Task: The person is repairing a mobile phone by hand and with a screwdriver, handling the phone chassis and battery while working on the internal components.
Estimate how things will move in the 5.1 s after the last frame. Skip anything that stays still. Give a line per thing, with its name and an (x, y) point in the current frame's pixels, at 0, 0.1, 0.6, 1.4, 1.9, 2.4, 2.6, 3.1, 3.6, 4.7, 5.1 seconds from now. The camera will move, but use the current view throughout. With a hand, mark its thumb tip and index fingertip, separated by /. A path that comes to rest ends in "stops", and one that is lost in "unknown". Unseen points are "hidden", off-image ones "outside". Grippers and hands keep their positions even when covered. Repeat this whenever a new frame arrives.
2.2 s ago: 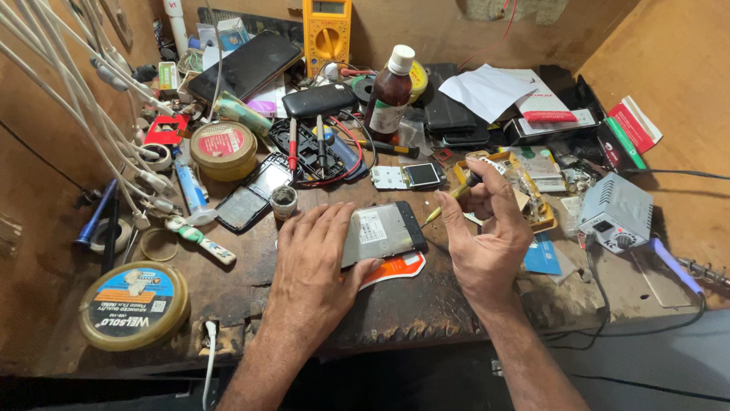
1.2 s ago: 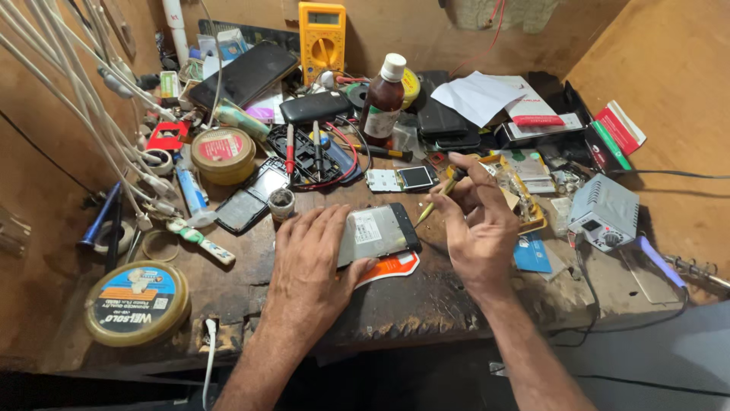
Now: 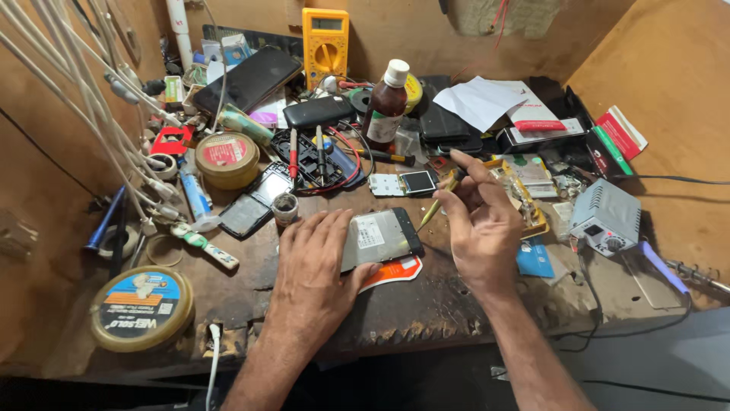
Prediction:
yellow precision screwdriver: (440, 201) (439, 200) (443, 198) (440, 227) (426, 224) (423, 224) (418, 228) (455, 207) (464, 203) (450, 201) (449, 198)
right hand: (437, 194)/(457, 153) (440, 195)/(452, 153) (434, 199)/(464, 149) (421, 232)/(425, 227) (418, 234)/(420, 220) (419, 236)/(431, 229) (424, 240)/(431, 228) (437, 212)/(443, 212) (457, 197)/(475, 174) (443, 202)/(466, 157) (450, 195)/(468, 157)

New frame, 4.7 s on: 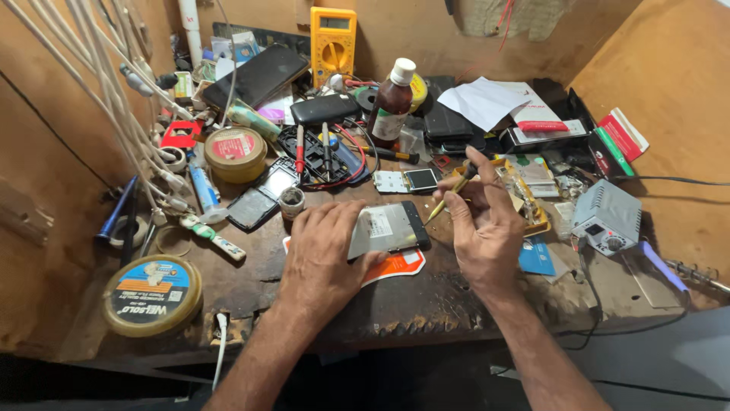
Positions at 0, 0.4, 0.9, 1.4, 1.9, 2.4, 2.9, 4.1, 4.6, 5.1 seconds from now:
opened smartphone with silver battery: (367, 233) (368, 230) (365, 234) (352, 216) (369, 226) (375, 226) (370, 222) (376, 214) (380, 209) (379, 208)
yellow precision screwdriver: (452, 195) (452, 192) (468, 187) (436, 233) (456, 216) (511, 205) (472, 187) (447, 246) (439, 232) (463, 201)
orange and white flat packet: (390, 264) (390, 264) (390, 264) (370, 268) (406, 248) (410, 233) stops
left hand: (379, 258)/(361, 202) (381, 257)/(359, 202) (379, 261)/(354, 211) (367, 240)/(323, 192) (383, 251)/(347, 200) (387, 257)/(366, 199) (380, 251)/(351, 191) (383, 255)/(382, 200) (380, 239)/(380, 195) (381, 236)/(380, 186)
right hand: (445, 196)/(469, 153) (452, 189)/(471, 152) (474, 182)/(506, 144) (409, 249)/(428, 235) (443, 234)/(458, 209) (501, 198)/(504, 185) (463, 189)/(493, 157) (433, 241)/(443, 206) (418, 244)/(432, 211) (457, 210)/(455, 205)

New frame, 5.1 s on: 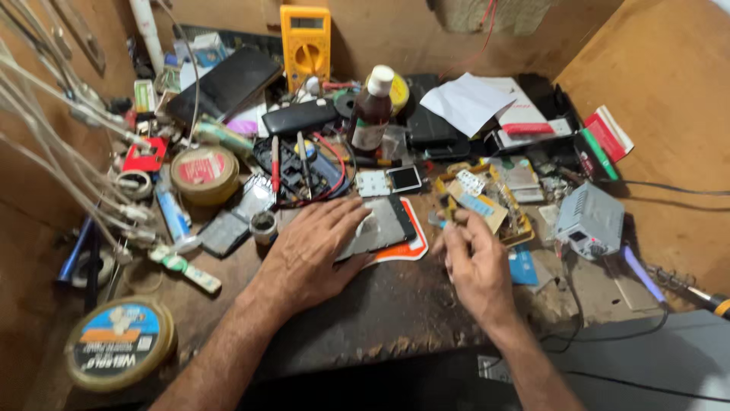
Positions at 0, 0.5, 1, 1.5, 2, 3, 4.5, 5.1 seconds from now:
yellow precision screwdriver: (454, 218) (467, 200) (453, 208) (436, 205) (428, 205) (421, 202) (439, 200) (450, 210)
right hand: (448, 228)/(445, 221) (467, 194)/(481, 175) (451, 203)/(481, 166) (433, 203)/(459, 166) (423, 205)/(450, 169) (414, 204)/(433, 163) (434, 197)/(460, 153) (449, 207)/(477, 170)

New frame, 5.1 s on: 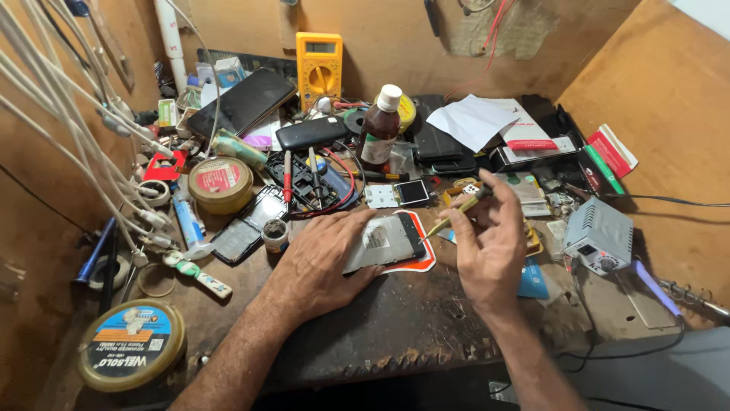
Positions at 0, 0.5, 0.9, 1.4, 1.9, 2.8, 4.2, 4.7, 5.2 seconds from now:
yellow precision screwdriver: (455, 213) (445, 228) (443, 229) (443, 230) (446, 230) (441, 230) (437, 225) (436, 224) (446, 223)
right hand: (454, 210)/(481, 174) (441, 229)/(465, 192) (435, 231)/(462, 196) (439, 234)/(463, 196) (442, 230)/(468, 198) (429, 238)/(456, 196) (438, 219)/(450, 183) (431, 222)/(452, 178) (449, 222)/(470, 179)

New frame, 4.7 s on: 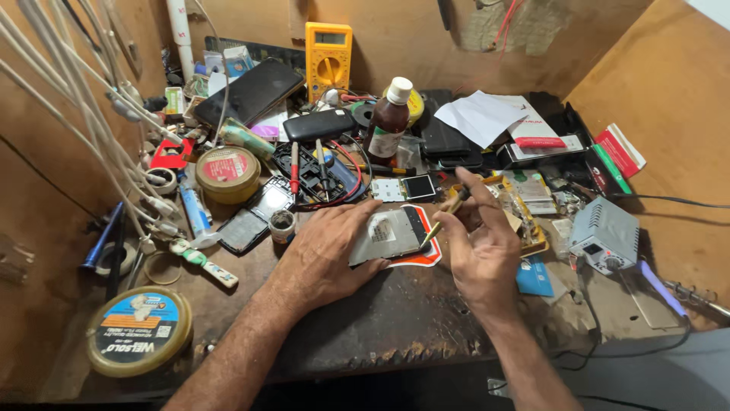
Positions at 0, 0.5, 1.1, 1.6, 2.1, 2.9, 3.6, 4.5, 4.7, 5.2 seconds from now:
yellow precision screwdriver: (445, 217) (455, 217) (448, 203) (445, 204) (447, 195) (468, 193) (520, 210) (442, 192) (440, 192) (428, 190)
left hand: (380, 268)/(377, 200) (381, 266)/(376, 201) (381, 267)/(378, 199) (381, 266)/(377, 199) (383, 270)/(384, 200) (423, 240)/(416, 203) (449, 220)/(455, 185) (386, 275)/(373, 207) stops
right hand: (440, 215)/(462, 171) (458, 216)/(481, 173) (448, 205)/(472, 167) (440, 205)/(467, 168) (443, 194)/(475, 158) (467, 189)/(503, 155) (519, 205)/(562, 176) (439, 186)/(466, 154) (435, 188)/(463, 154) (414, 195)/(440, 155)

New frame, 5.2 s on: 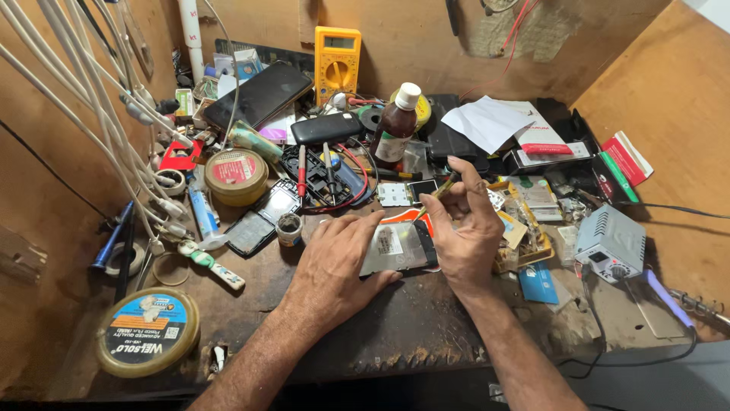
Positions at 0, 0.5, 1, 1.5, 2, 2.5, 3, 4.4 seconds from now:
yellow precision screwdriver: (437, 195) (437, 194) (441, 197) (439, 190) (463, 187) (435, 217) (422, 212) (452, 200)
right hand: (423, 200)/(449, 160) (433, 193)/(452, 154) (439, 186)/(452, 156) (440, 187)/(455, 151) (463, 182)/(476, 147) (418, 223)/(430, 222) (411, 224)/(421, 217) (431, 205)/(428, 197)

